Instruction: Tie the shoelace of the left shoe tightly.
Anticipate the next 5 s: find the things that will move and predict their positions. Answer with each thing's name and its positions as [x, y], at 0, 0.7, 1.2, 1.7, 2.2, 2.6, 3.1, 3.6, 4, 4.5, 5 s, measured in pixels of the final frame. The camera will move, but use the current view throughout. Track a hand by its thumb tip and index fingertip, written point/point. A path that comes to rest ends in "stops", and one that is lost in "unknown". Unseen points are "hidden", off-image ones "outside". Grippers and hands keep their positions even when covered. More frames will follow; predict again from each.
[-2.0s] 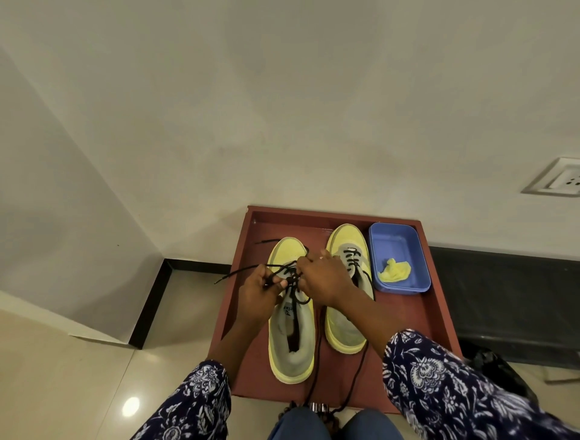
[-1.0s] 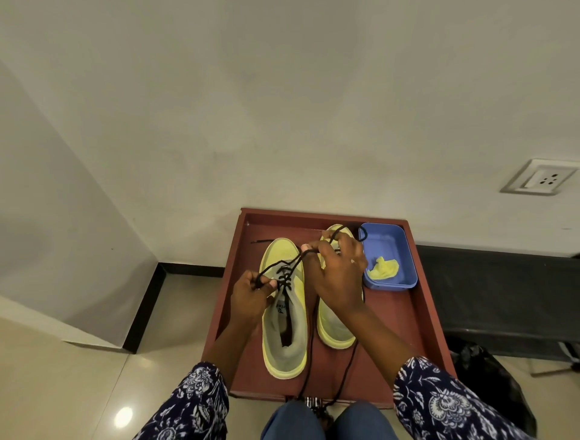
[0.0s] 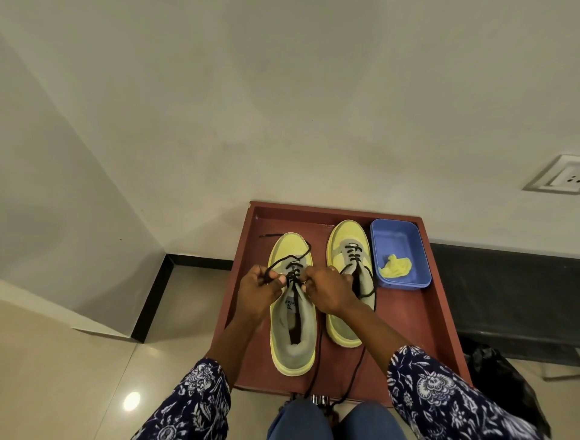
left hand: [283, 280]/[275, 278] [283, 280]/[273, 275] [277, 288]/[259, 280] [283, 284]/[287, 289] [280, 282]/[281, 282] [289, 289]/[277, 292] [284, 271]/[288, 284] [282, 268]/[289, 264] [285, 270]/[289, 261] [289, 272]/[292, 268] [294, 269]/[300, 267]
right hand: [309, 282]/[302, 278] [322, 275]/[319, 273] [328, 281]/[328, 277] [309, 280]/[305, 279] [311, 279]/[307, 276] [312, 288]/[310, 284] [303, 283]/[309, 297] [304, 276]/[295, 276] [298, 273]/[291, 267] [296, 270]/[295, 269] [295, 269]/[293, 266]

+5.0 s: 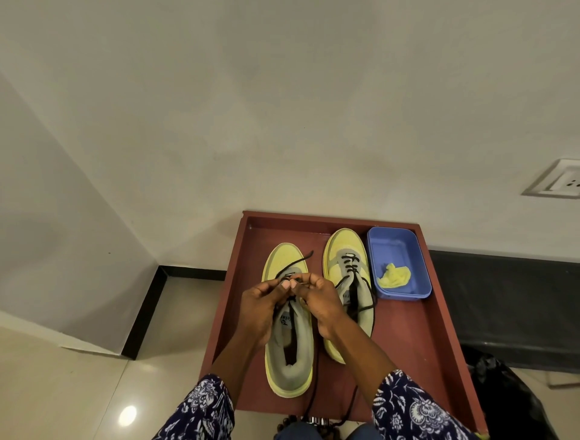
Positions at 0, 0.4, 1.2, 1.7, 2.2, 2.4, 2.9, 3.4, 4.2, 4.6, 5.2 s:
black shoelace: [289, 283] [285, 286] [289, 286] [287, 286] [286, 289] [286, 290] [287, 291] [287, 293] [289, 297] stops
left hand: [289, 284]/[294, 281] [277, 280]/[282, 282] [284, 282]/[289, 282] [287, 290]/[289, 297] [288, 294]/[281, 290] [287, 295]/[274, 290] [287, 290]/[282, 302] [284, 300]/[284, 303] [276, 296]/[278, 295] [274, 297]/[275, 295] [268, 296]/[278, 296]
right hand: [289, 283]/[287, 280] [290, 288]/[290, 284] [295, 286]/[294, 283] [293, 287]/[292, 283] [292, 287]/[292, 282] [290, 287]/[291, 284] [289, 288]/[291, 284] [290, 289]/[293, 288] [298, 292]/[295, 296] [310, 287]/[305, 290] [313, 282]/[305, 287]

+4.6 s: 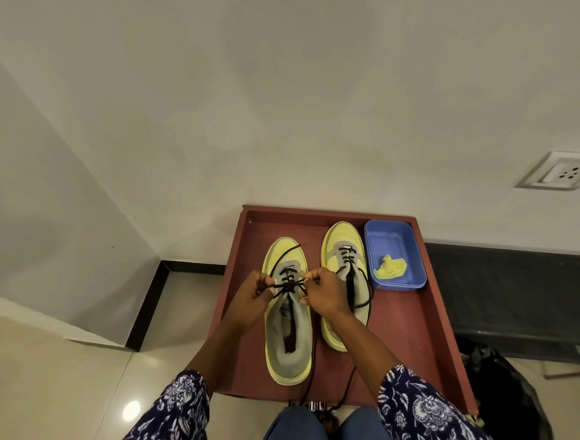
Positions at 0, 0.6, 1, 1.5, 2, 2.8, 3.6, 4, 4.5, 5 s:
left hand: [273, 287]/[274, 285] [267, 286]/[276, 285] [276, 284]/[277, 279] [265, 270]/[268, 266] [262, 272]/[265, 270] [260, 277]/[260, 283] [256, 280]/[252, 288] [255, 279]/[250, 287] [258, 274]/[252, 281] [242, 272]/[241, 277]
right hand: [307, 277]/[302, 279] [310, 272]/[303, 277] [299, 274]/[306, 288] [296, 275]/[313, 289] [314, 257]/[317, 265] [313, 251]/[313, 264] [309, 260]/[312, 266] [308, 265]/[313, 269] [302, 269]/[319, 283] [323, 263]/[337, 281]

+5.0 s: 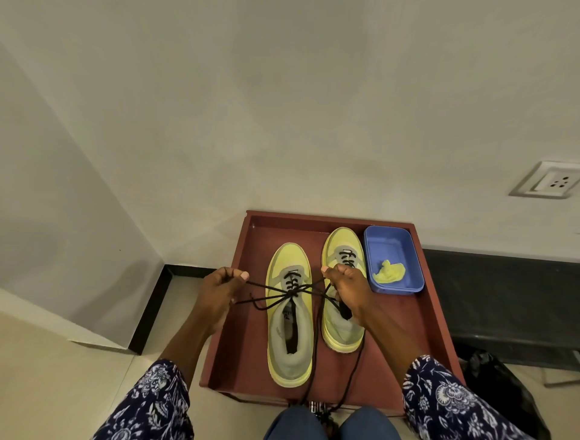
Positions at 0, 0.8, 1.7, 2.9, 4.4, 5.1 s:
yellow and grey sneaker: [290, 314] [290, 314] [290, 314] [287, 312] [266, 284] [262, 281]
black shoelace: [292, 293] [297, 289] [295, 290] [294, 293] [268, 260] [268, 260]
left hand: [246, 273]/[245, 278] [278, 290]/[280, 294] [276, 292]/[279, 290] [262, 318]/[263, 319] [249, 291]/[252, 305] [244, 286]/[247, 297]
right hand: [323, 265]/[337, 283] [320, 290]/[311, 287] [317, 289]/[307, 286] [297, 317]/[307, 292] [279, 293]/[283, 294] [271, 291]/[275, 294]

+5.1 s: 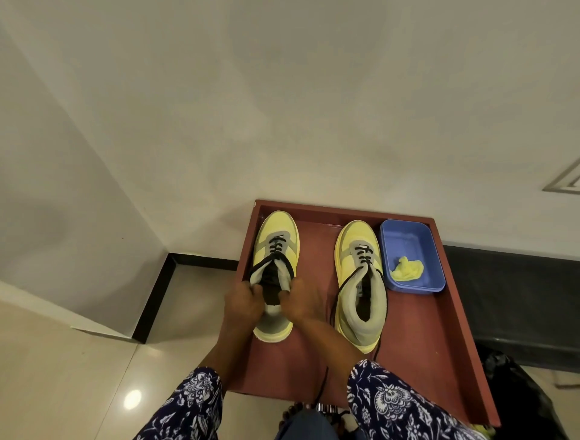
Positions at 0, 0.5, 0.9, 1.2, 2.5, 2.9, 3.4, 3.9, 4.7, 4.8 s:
yellow and grey sneaker: [361, 286] [361, 286] [361, 286] [361, 286] [361, 286] [361, 286] [361, 286] [359, 291] [355, 309] [355, 309]
left hand: [254, 282]/[257, 293] [260, 280]/[255, 283] [265, 281]/[252, 263] [263, 283]/[253, 269] [268, 301]/[268, 307] [301, 306]/[292, 295] [359, 307]/[348, 302] [363, 319]/[362, 327] [350, 349]/[358, 354] [350, 350]/[361, 351]
right hand: [283, 287]/[286, 290] [282, 289]/[295, 283] [279, 288]/[295, 275] [282, 287]/[301, 278] [298, 313]/[291, 319] [331, 313]/[325, 318] [382, 303]/[382, 302] [367, 314]/[376, 300] [366, 342]/[375, 324] [365, 343]/[374, 326]

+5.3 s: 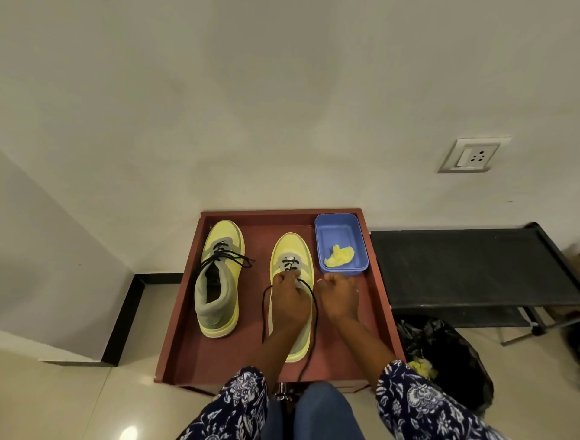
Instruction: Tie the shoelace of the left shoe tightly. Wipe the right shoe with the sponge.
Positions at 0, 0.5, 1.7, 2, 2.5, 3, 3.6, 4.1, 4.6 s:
crumpled yellow sponge cloth: [339, 257] [336, 257] [321, 276] [317, 309] [318, 323] [300, 332] [299, 338] [292, 344] [300, 339]
left hand: [293, 286]/[299, 272] [320, 267]/[323, 254] [281, 314]/[281, 316] [292, 336]/[290, 323] [290, 319]/[290, 308] [284, 320]/[290, 306] [283, 320]/[288, 308] stops
right hand: [319, 282]/[317, 289] [334, 249]/[334, 250] [323, 280]/[324, 272] [317, 310]/[317, 299] [323, 327]/[320, 316] [302, 339]/[306, 323] [299, 344]/[302, 333] [295, 349]/[295, 339] [298, 345]/[297, 337]

